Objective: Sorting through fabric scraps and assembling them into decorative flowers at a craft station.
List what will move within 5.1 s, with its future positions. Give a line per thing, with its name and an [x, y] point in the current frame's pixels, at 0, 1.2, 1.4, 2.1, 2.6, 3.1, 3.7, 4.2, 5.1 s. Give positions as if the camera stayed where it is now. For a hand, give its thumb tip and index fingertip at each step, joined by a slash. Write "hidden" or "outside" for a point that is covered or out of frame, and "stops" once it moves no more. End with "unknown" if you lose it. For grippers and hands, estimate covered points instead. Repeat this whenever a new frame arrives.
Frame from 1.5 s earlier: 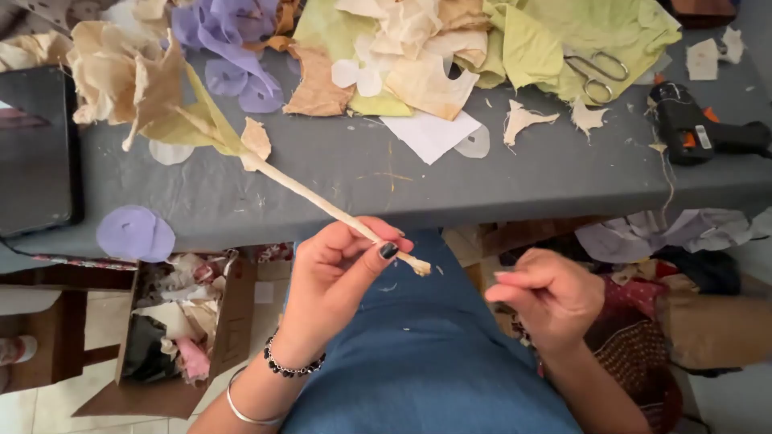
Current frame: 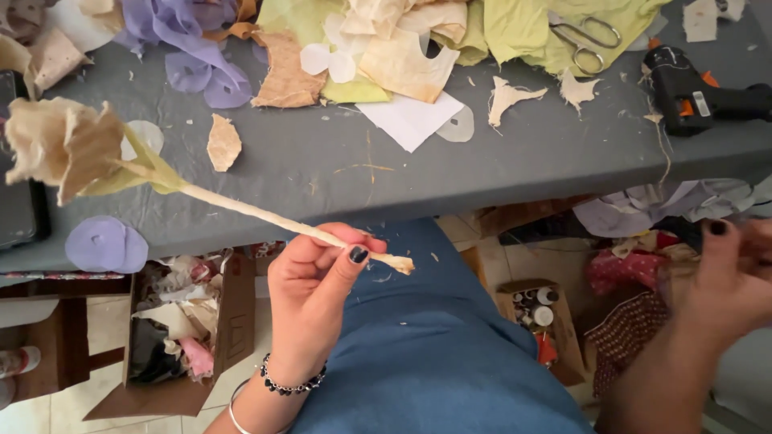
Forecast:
beige fabric flower with stem and green leaf: [151, 171] [155, 206] [158, 209] [209, 222] [191, 200] [192, 223] [213, 210] [137, 215] [240, 227]
left hand: [359, 251]/[364, 243] [376, 264]/[374, 258] [379, 266]/[380, 256] [408, 282]/[419, 284] [399, 280]/[402, 274] [405, 273]/[404, 268] [416, 294]/[424, 293] [375, 264]/[373, 266] [422, 314]/[438, 323]
right hand: [724, 218]/[747, 227] [460, 278]/[460, 273] [437, 317]/[469, 282] [439, 288]/[462, 251] [491, 267]/[486, 269] [420, 302]/[451, 259] [444, 292]/[476, 322] [527, 301]/[518, 296] [433, 324]/[424, 342]

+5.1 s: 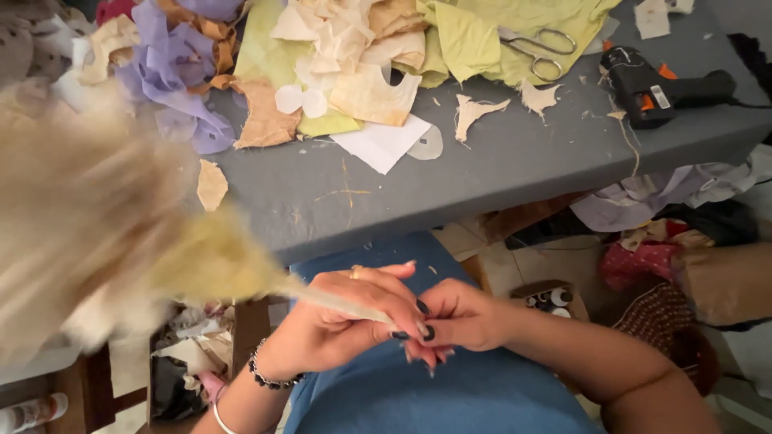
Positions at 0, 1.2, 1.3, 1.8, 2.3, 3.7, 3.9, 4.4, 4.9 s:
beige fabric flower with stem and green leaf: [223, 259] [284, 145] [280, 158] [248, 197] [241, 176] [331, 139] [326, 110] [308, 104] [250, 140]
left hand: [395, 325]/[413, 332] [375, 232]/[366, 219] [376, 239]/[367, 226] [368, 264]/[369, 248] [420, 256]/[414, 244] [429, 267]/[422, 271] [424, 269]/[420, 269] [420, 278]/[417, 275] [421, 272]/[420, 275]
right hand: [419, 334]/[415, 353] [430, 283]/[409, 293] [432, 281]/[413, 304] [432, 297]/[442, 317] [433, 262]/[415, 266] [425, 262]/[402, 245] [432, 276]/[425, 298] [423, 282]/[431, 302] [434, 271]/[463, 300]

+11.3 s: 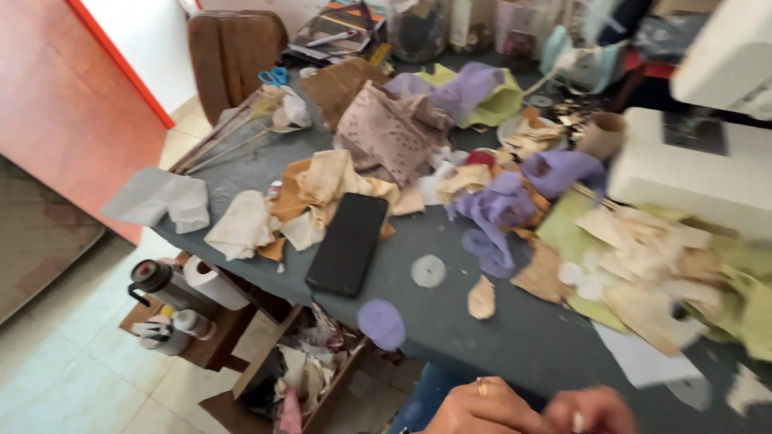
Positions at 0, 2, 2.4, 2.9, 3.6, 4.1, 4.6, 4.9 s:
white four-petal cutout: [584, 277] [584, 277] [584, 277] [584, 277] [584, 277] [584, 277] [598, 263] [597, 258]
left hand: outside [402, 343]/[418, 330] [446, 357]/[431, 350] [530, 350]/[555, 348] [533, 271]/[579, 268] [579, 254]/[562, 255] [570, 256]/[569, 256] [575, 255]/[583, 257]
right hand: [593, 429]/[573, 430] outside outside outside [746, 418]/[738, 411] [762, 421]/[748, 412] [759, 418]/[748, 411] [756, 410]/[747, 398]

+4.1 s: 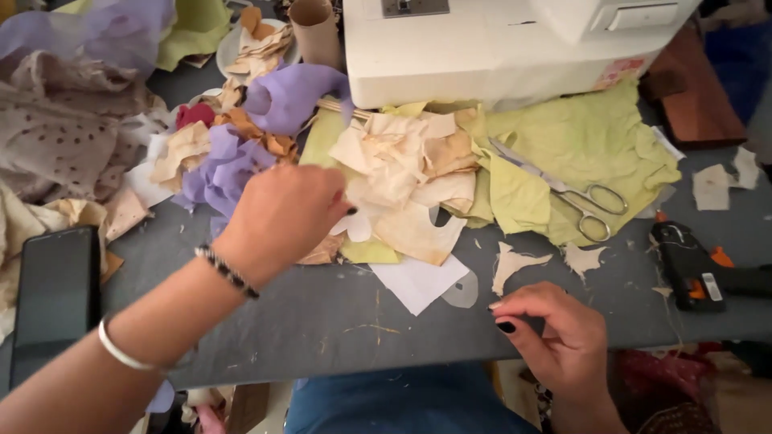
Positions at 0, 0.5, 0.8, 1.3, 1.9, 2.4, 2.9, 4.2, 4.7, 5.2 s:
white four-petal cutout: [356, 222] [354, 205] [315, 227] [366, 337] [345, 347] [283, 335] stops
crumpled lilac fabric: [227, 169] [227, 169] [227, 169] [227, 169] [227, 169] [227, 169] [264, 158] [307, 194] [339, 166] [333, 197]
red fabric scrap: [195, 116] [195, 116] [195, 116] [195, 116] [195, 116] [195, 116] [195, 116] [195, 116] [314, 163] [309, 223]
crumpled orange fabric scrap: [263, 135] [263, 135] [263, 135] [263, 135] [263, 135] [263, 135] [263, 135] [263, 135] [331, 125] hidden
left hand: [339, 198]/[317, 211] [329, 207]/[329, 207] [299, 229]/[310, 226] [349, 384]/[313, 323] [302, 362]/[299, 360] [279, 343]/[258, 307] [273, 185]/[250, 125] [234, 155]/[232, 133] [306, 149]/[308, 142] [257, 156]/[260, 128]
right hand: [506, 315]/[498, 308] [504, 312]/[497, 307] [501, 306]/[495, 295] [385, 336]/[398, 298] [374, 339]/[374, 311] [372, 341]/[362, 309] [335, 243]/[358, 243] [327, 256]/[296, 210] [344, 208]/[351, 165] [327, 234]/[322, 183]

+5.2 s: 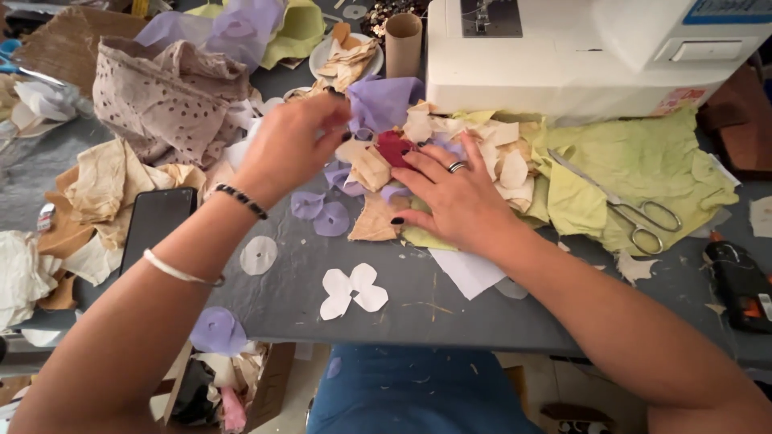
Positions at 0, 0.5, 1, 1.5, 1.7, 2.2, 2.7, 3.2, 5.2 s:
sheer white petal cutout: hidden hidden hidden [410, 128] [413, 121] [430, 157] [318, 313] [333, 316] [333, 316]
crumpled lilac fabric: [404, 183] [438, 152] [452, 158] [421, 160] [423, 157] [427, 168] stops
left hand: [343, 140]/[350, 117] [413, 123]/[410, 114] [402, 118]/[423, 116] [366, 142]/[371, 131] [408, 134]/[385, 124] [389, 157]/[433, 142] [317, 276]/[334, 263] [312, 268]/[337, 245] [273, 297]/[285, 277]
right hand: [394, 216]/[395, 171] [399, 233]/[402, 195] [438, 165]/[473, 105] [433, 186]/[424, 167] [432, 178]/[433, 168] [466, 159]/[480, 112] [409, 243]/[403, 231] [395, 295]/[408, 280] [464, 316]/[456, 309]

